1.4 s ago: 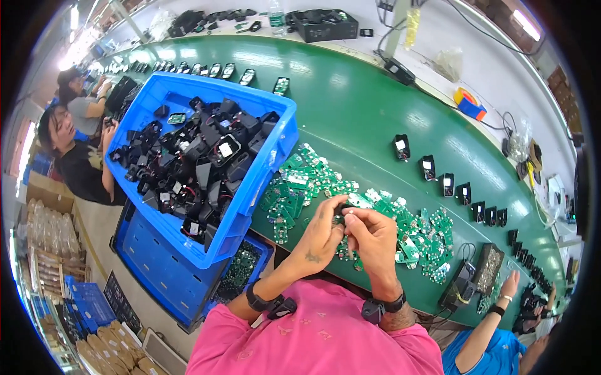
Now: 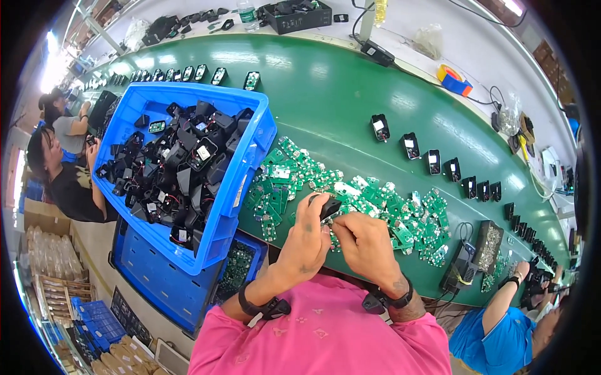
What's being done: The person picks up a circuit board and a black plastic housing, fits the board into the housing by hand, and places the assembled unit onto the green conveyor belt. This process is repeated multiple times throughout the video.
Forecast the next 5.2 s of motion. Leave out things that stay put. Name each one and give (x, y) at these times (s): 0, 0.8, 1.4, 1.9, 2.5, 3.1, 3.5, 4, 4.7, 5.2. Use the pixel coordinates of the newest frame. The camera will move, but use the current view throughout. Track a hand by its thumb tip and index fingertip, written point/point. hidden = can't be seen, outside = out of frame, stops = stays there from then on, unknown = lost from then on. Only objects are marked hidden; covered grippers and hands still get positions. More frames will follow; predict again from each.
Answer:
black plastic housing: (328, 208) (337, 217) (346, 217) (332, 213) (360, 207) (355, 204) (355, 202) (330, 195) (311, 183) (323, 102)
green circuit board: (329, 222) (361, 231) (353, 230) (332, 231) (359, 216) (354, 210) (352, 205) (330, 196) (310, 183) (323, 101)
left hand: (322, 230)/(323, 195) (308, 229)/(313, 195) (337, 236)/(343, 202) (340, 222)/(347, 192) (342, 224)/(347, 197) (338, 223)/(343, 194) (339, 212)/(343, 194) (327, 193)/(332, 184) (309, 186)/(309, 169) (294, 209)/(298, 201)
right hand: (338, 228)/(338, 227) (331, 221)/(334, 224) (353, 218)/(352, 230) (353, 229)/(363, 239) (356, 222)/(359, 227) (355, 210)/(359, 216) (353, 208)/(353, 190) (341, 191)/(332, 193) (322, 210)/(312, 162) (324, 122)/(332, 93)

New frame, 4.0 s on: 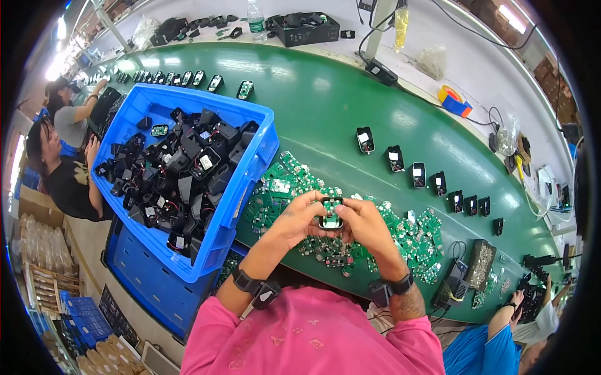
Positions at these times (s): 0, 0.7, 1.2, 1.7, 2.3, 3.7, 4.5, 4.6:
black plastic housing: (331, 213) (313, 201) (326, 119) (286, 116) stops
green circuit board: (331, 214) (312, 201) (326, 118) (286, 115) stops
black plastic housing: (365, 140) (365, 140) (365, 140) (325, 183) (270, 235) (322, 210) stops
green circuit board: hidden hidden hidden hidden (312, 179) (327, 216) (326, 224) (327, 227)
left hand: (326, 209)/(330, 201) (308, 202)/(309, 185) (292, 223)/(296, 215) (300, 230)/(300, 213) (276, 237)/(269, 222) (322, 224)/(326, 195) (321, 230)/(314, 194) (322, 233)/(316, 195)
right hand: (339, 208)/(330, 209) (320, 225)/(312, 179) (325, 138)/(335, 111) (329, 202)/(324, 164) (308, 187)/(318, 177) (337, 218)/(343, 204) (339, 232)/(341, 229) (339, 234)/(340, 232)

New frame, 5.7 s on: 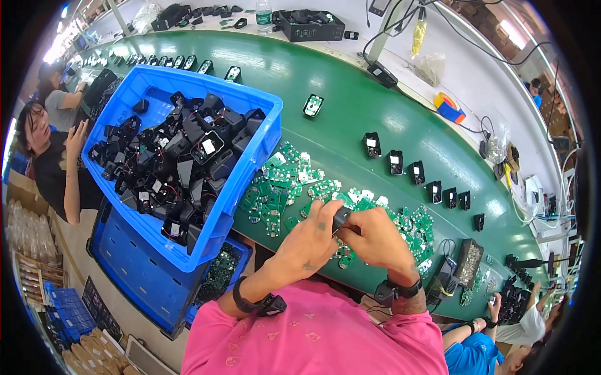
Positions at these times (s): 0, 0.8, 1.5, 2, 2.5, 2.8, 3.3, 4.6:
black plastic housing: (340, 218) (310, 222) (328, 221) (328, 228) (329, 216) (333, 216) (326, 224) (332, 213)
green circuit board: (340, 232) (328, 230) (336, 233) (332, 237) (328, 225) (334, 223) (325, 226) (331, 214)
left hand: (330, 238)/(334, 203) (332, 230)/(331, 192) (341, 220)/(346, 186) (336, 221)/(344, 191) (318, 224)/(331, 193) (321, 229)/(330, 199) (330, 227)/(336, 205) (319, 222)/(324, 203)
right hand: (343, 234)/(343, 236) (349, 217)/(349, 221) (354, 221)/(358, 237) (352, 224)/(357, 241) (342, 222)/(345, 233) (336, 224)/(342, 235) (343, 223)/(342, 205) (331, 219)/(332, 200)

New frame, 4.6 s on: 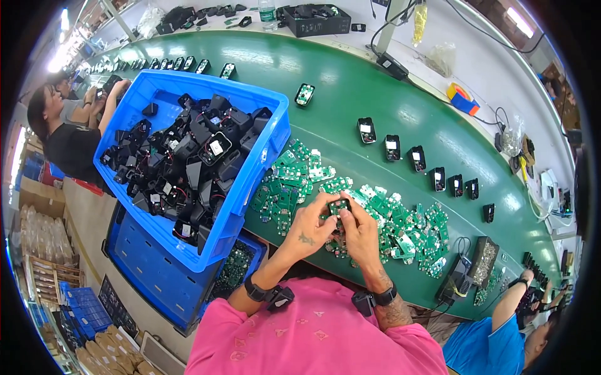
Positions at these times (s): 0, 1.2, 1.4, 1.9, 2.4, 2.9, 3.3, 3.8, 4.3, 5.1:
black plastic housing: (339, 208) (330, 114) (318, 98) stops
green circuit board: (338, 209) (329, 114) (318, 97) stops
black plastic housing: (366, 130) (366, 130) (366, 130) (330, 138) (243, 208) (246, 214) (227, 187) (257, 195) (294, 200) (318, 196)
green circuit board: hidden hidden hidden hidden hidden (312, 132) (353, 182) (353, 212) (338, 216) (336, 213)
left hand: (330, 217)/(334, 198) (298, 236)/(273, 198) (309, 229)/(283, 184) (326, 219)/(292, 179) (284, 201)/(289, 194) (283, 207)/(282, 197) (316, 208)/(301, 174) (332, 209)/(315, 173) (341, 230)/(338, 187) (336, 222)/(333, 188)
right hand: (342, 214)/(342, 194) (329, 130)/(340, 105) (337, 124)/(352, 92) (354, 161)/(353, 131) (300, 226)/(300, 208) (316, 137)/(324, 130) (356, 177)/(345, 173) (355, 209)/(345, 203) (345, 216)/(349, 203) (342, 216)/(337, 211)

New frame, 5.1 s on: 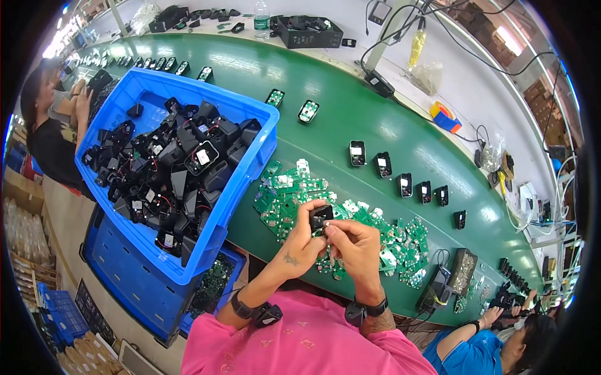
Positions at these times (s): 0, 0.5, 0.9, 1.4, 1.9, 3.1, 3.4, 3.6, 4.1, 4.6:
black plastic housing: (321, 217) (323, 220) (332, 231) (338, 238) (329, 226) (341, 221) (348, 225) (345, 226) (347, 219) (336, 175)
green circuit board: (324, 228) (327, 236) (333, 247) (342, 253) (344, 240) (360, 236) (354, 230) (349, 228) (350, 220) (337, 175)
left hand: (324, 236)/(321, 203) (321, 242)/(321, 205) (325, 251)/(334, 211) (325, 255)/(338, 218) (310, 241)/(312, 207) (316, 235)/(323, 206) (323, 237)/(328, 208) (321, 234)/(325, 211) (325, 228)/(331, 205) (321, 177)/(324, 160)
right hand: (330, 231)/(325, 226) (339, 245)/(340, 243) (340, 255)/(342, 252) (340, 256)/(343, 255) (326, 238)/(331, 237) (339, 240)/(339, 247) (337, 235)/(342, 247) (337, 234)/(341, 232) (337, 225)/(338, 203) (342, 230)/(341, 217)

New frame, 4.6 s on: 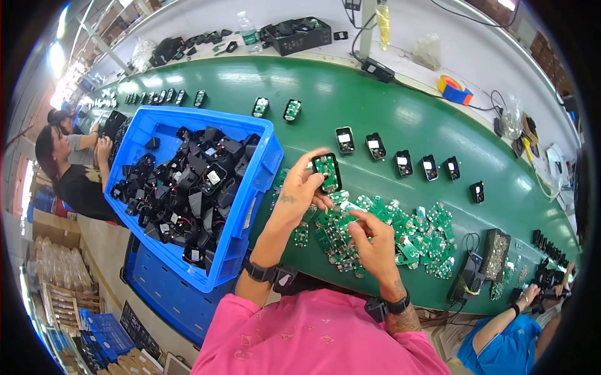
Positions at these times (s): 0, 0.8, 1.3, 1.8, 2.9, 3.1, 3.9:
black plastic housing: (327, 173) (356, 210) (354, 197) (313, 121) (296, 120) stops
green circuit board: (327, 173) (355, 210) (354, 197) (313, 120) (296, 119) stops
black plastic housing: (345, 141) (345, 141) (345, 141) (345, 141) (331, 155) (353, 167) (334, 220)
green circuit board: hidden hidden hidden hidden (353, 177) (380, 185) (391, 210)
left hand: (322, 177)/(324, 160) (340, 196)/(345, 199) (339, 190)/(345, 187) (309, 120)/(301, 110) (330, 149)/(331, 140) (349, 169)/(349, 155) (342, 219)/(342, 195)
right hand: (352, 226)/(351, 213) (358, 224)/(348, 233) (359, 215)/(352, 224) (370, 237)/(369, 234) (355, 188)/(356, 177) (374, 193)/(373, 180) (393, 208)/(385, 213)

